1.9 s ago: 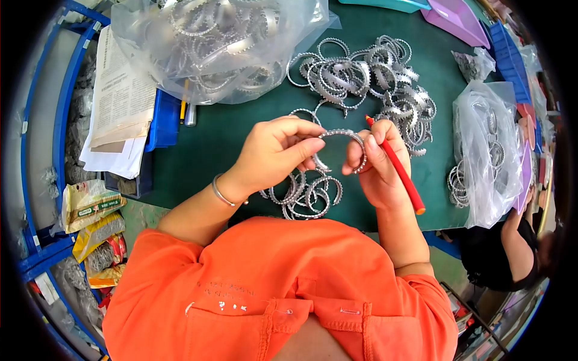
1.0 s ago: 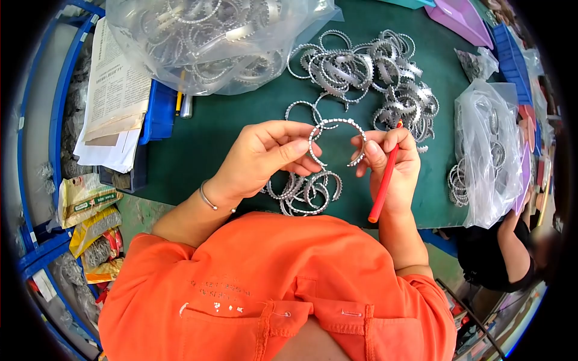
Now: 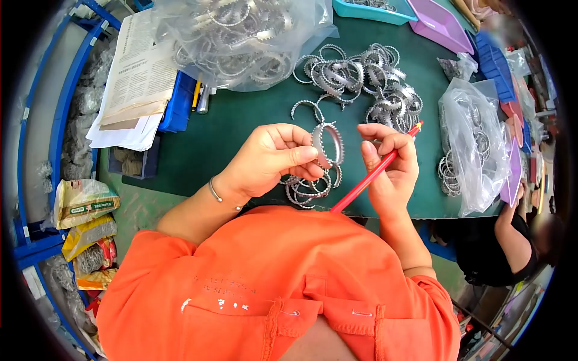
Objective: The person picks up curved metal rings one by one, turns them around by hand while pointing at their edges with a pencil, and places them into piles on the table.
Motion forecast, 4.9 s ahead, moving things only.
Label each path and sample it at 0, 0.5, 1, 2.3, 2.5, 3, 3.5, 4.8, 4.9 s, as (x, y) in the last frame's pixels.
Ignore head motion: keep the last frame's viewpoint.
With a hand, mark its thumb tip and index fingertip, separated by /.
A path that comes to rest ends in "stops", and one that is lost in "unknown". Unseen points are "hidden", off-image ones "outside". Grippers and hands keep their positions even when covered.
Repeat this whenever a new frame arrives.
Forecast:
red pencil: (377, 169) (389, 169) (378, 155) (368, 155) (370, 152) (375, 159) (382, 157) (374, 140) (351, 133)
toothed silver open ring: (328, 146) (334, 150) (320, 137) (326, 129) (328, 127) (322, 135) (336, 131) hidden hidden
left hand: (312, 149)/(316, 148) (302, 144)/(308, 126) (292, 134)/(303, 124) (299, 133)/(309, 131) (302, 141)/(303, 106) (299, 142)/(301, 124) (303, 141)/(303, 123) outside outside
right hand: (365, 144)/(382, 149) (363, 143)/(379, 145) (353, 131)/(364, 132) (352, 140)/(368, 139) (352, 140)/(371, 133) (340, 150)/(372, 141) (358, 143)/(386, 133) (362, 118)/(371, 118) (339, 122)/(346, 119)

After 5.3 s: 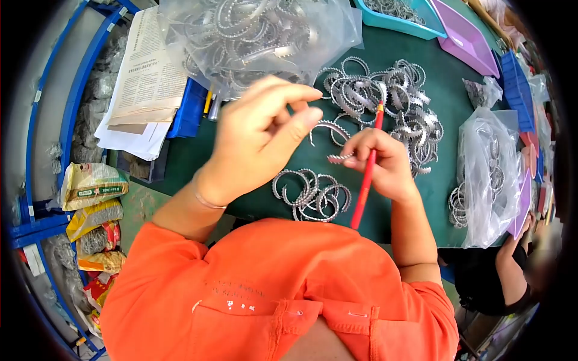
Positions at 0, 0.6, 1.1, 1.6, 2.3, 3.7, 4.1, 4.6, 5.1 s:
red pencil: (368, 168) (389, 187) (382, 186) (384, 188) (380, 185) (394, 182) (390, 183) (386, 192) (388, 196)
toothed silver open ring: (331, 141) (337, 157) (338, 161) (341, 163) (338, 166) (345, 162) (343, 163) (349, 160) (346, 167)
left hand: (313, 116)/(311, 97) (316, 153)/(321, 133) (317, 156)/(322, 139) (318, 166)/(325, 141) (320, 177)/(333, 144) (320, 160)/(326, 144) (308, 146)/(326, 146) (321, 171)/(328, 144) (318, 172)/(320, 153)
right hand: (348, 161)/(364, 158) (375, 157)/(387, 162) (369, 162)/(382, 165) (370, 166)/(387, 168) (367, 160)/(381, 165) (375, 155)/(384, 157) (372, 158)/(383, 158) (368, 175)/(390, 173) (363, 181)/(390, 182)

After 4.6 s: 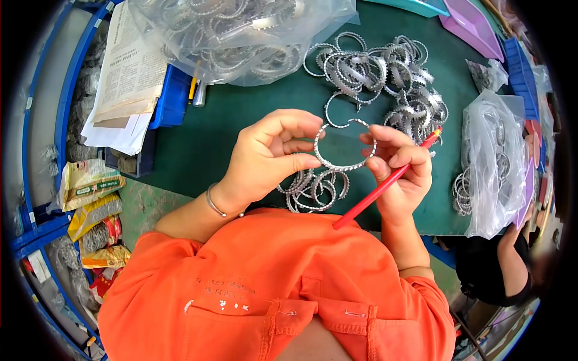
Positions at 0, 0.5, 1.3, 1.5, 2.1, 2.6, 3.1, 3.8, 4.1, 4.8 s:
red pencil: (388, 180) (391, 186) (382, 176) (384, 177) (349, 138) (379, 148) (357, 114) (379, 163) (390, 165) (387, 169)
toothed silver open ring: (345, 145) (342, 153) outside hidden hidden hidden hidden hidden hidden hidden
toothed silver open ring: (342, 109) (342, 109) (342, 109) (342, 109) (345, 110) (335, 112) (311, 117) (330, 148) (343, 137) (344, 145)
tangled bunch of silver rings: (352, 69) (352, 69) (352, 69) (352, 69) (352, 69) (347, 80) (341, 87) (347, 81) stops
left hand: (314, 158)/(320, 126) (310, 159)/(312, 137) (265, 13)/outside outside (298, 115)/(306, 93) (318, 127)/(327, 94) (293, 107)/(301, 106) (305, 125)/(323, 127) (305, 130)/(324, 132) (309, 144)/(322, 143)
right hand: (368, 161)/(393, 159) (362, 169)/(393, 170) (369, 149)/(377, 137) (372, 152)/(381, 144) (352, 131)/(352, 125) (355, 129)/(373, 128) (351, 111)/(354, 102) (360, 137)/(375, 136) (377, 129)/(391, 135) (375, 141)/(392, 144)

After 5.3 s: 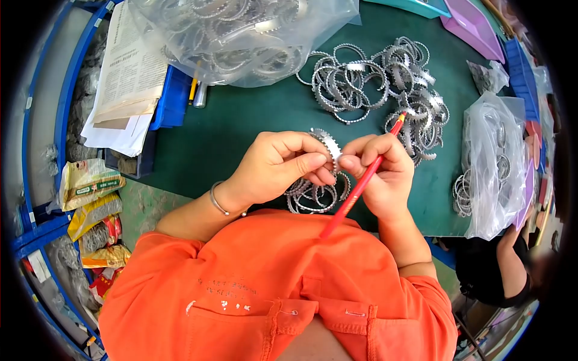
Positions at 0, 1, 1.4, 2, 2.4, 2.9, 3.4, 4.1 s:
red pencil: (364, 178) (398, 170) (394, 173) (390, 183) (395, 187) (391, 184) (405, 161) (407, 91)
toothed silver open ring: (325, 152) (345, 143) (343, 143) (344, 150) (335, 151) (356, 158) hidden hidden
left hand: (321, 157)/(328, 159) (312, 149)/(323, 127) (312, 151)/(324, 125) (306, 147)/(316, 134) (307, 154)/(314, 123) (330, 194)/(332, 186) outside (316, 148)/(325, 115)
right hand: (346, 160)/(364, 161) (379, 140)/(391, 144) (377, 142)/(390, 145) (376, 154)/(396, 159) (361, 176)/(396, 171) (368, 169)/(383, 147) (393, 135)/(406, 138) (394, 79)/(408, 75)

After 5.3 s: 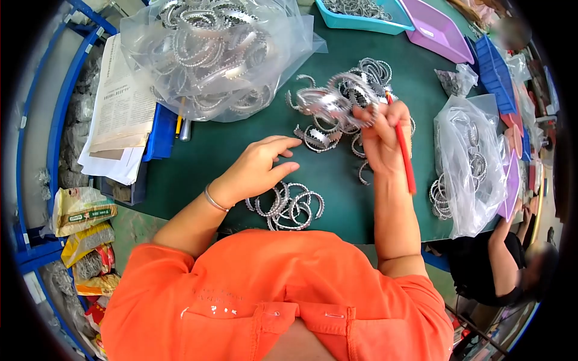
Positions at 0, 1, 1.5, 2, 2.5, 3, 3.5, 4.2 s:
red pencil: (402, 144) (351, 190) (348, 198) (348, 201) (334, 208) (365, 193) (356, 197) (350, 200)
toothed silver open ring: hidden (304, 167) (306, 174) (305, 179) (307, 176) (315, 171) (310, 172) (308, 179)
left hand: (293, 166)/(299, 143) (277, 162)/(286, 157) (276, 167)/(289, 153) (271, 164)/(292, 158) (285, 170)/(299, 156) (281, 167)/(295, 158) stops
right hand: (375, 122)/(393, 123) (324, 191)/(352, 173) (321, 195)/(350, 184) (319, 201)/(348, 188) (307, 203)/(333, 193) (347, 170)/(361, 170) (340, 172)/(353, 172) (336, 178)/(349, 175)

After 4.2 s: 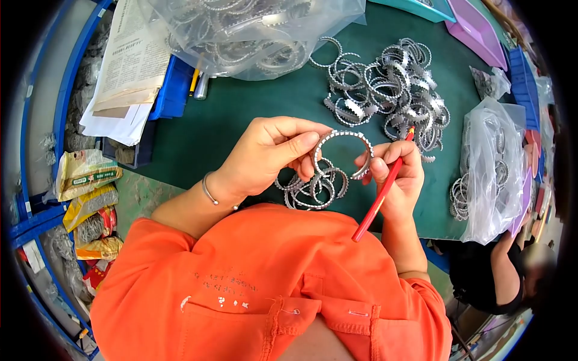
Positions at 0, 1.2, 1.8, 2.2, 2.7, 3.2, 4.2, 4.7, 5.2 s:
red pencil: (385, 186) (392, 193) (384, 182) (391, 181) (399, 158) (385, 97) (372, 170) (380, 180) (372, 175)
toothed silver open ring: (342, 155) (339, 160) (351, 154) (344, 122) hidden hidden hidden hidden hidden
toothed silver open ring: hidden hidden hidden hidden hidden (359, 91) (328, 144) stops
left hand: (312, 135)/(329, 133) (309, 150)/(316, 133) (324, 160)/(333, 140) (338, 152)/(352, 101) outside (318, 114)/(332, 81) (314, 143)/(323, 123) (299, 126)/(315, 136) (302, 127)/(315, 137)
right hand: (373, 159)/(387, 157) (362, 187)/(396, 177) (370, 164)/(380, 142) (379, 156)/(394, 141) (394, 143)/(400, 137) (390, 92)/(396, 85) (356, 155)/(373, 145) (351, 174)/(384, 151) (344, 167)/(375, 154)

